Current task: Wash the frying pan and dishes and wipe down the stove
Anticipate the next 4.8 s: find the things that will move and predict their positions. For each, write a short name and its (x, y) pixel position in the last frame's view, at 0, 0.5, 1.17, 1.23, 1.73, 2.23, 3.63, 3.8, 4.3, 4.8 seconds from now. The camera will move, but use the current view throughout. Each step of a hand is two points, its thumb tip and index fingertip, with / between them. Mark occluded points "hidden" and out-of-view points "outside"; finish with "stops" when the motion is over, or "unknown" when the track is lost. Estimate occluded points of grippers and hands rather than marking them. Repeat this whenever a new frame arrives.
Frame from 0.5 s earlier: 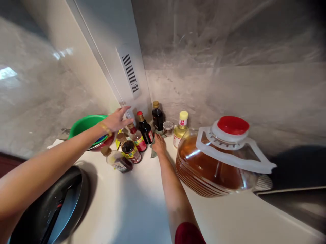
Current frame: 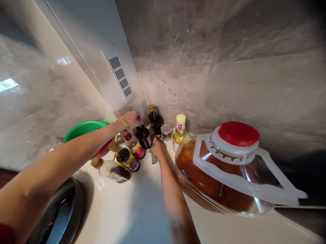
gray-green cleaning cloth: (154, 153) (149, 154) (146, 150) (145, 148) (143, 149) (144, 151) (150, 196) (151, 197) (150, 171) (138, 152)
dark sauce bottle with red cap: (144, 134) (148, 120) (149, 128) (150, 127) (144, 120) stops
bottle with pink and yellow label: (134, 145) (134, 145) (134, 145) (134, 145) (134, 152) (132, 137) (136, 133) stops
wide dark sauce bottle with yellow label: (126, 158) (126, 158) (126, 158) (126, 158) (126, 158) (126, 158) (134, 167) (146, 149) (158, 134) (155, 128)
clear bottle with white label and tan cap: (114, 171) (114, 171) (114, 171) (114, 171) (114, 171) (114, 171) (114, 171) (114, 171) (114, 171) (105, 172)
left hand: (142, 122)/(139, 119) (144, 105)/(142, 103) (147, 115)/(145, 113) (147, 115)/(145, 112) (131, 144)/(131, 137) (127, 120)/(126, 120) (125, 159)/(129, 159) (139, 147)/(142, 146) (155, 125)/(160, 117) (91, 170)/(94, 159)
right hand: (156, 145)/(153, 136) (147, 148)/(143, 142) (147, 151)/(145, 142) (146, 149)/(144, 141) (147, 146)/(143, 135) (147, 153)/(141, 146) (158, 214)/(145, 196) (159, 217)/(146, 198) (154, 185)/(148, 170) (138, 161)/(135, 152)

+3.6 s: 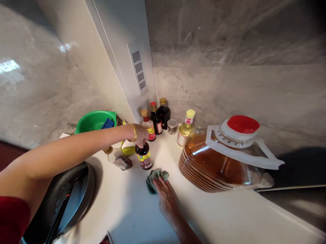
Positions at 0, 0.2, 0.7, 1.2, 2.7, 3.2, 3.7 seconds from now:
gray-green cleaning cloth: (155, 180) (156, 181) (156, 160) (145, 143) (133, 165) (135, 161) (129, 166)
wide dark sauce bottle with yellow label: (144, 155) (155, 140) (165, 128) (163, 122) stops
clear bottle with white label and tan cap: (119, 159) (119, 159) (119, 159) (119, 157) (139, 133) stops
yellow seasoning packet: (128, 150) (128, 150) (128, 150) (128, 150) (128, 150) (127, 144) (133, 143)
left hand: (140, 146)/(142, 146) (152, 137)/(154, 136) (166, 119)/(170, 113) (110, 153)/(110, 144) (116, 214)/(123, 211) outside outside
right hand: (162, 194)/(151, 180) (163, 197)/(152, 181) (159, 172)/(153, 159) (145, 151)/(142, 143) (130, 153)/(130, 152) (130, 140)/(131, 142) (133, 143)/(132, 145)

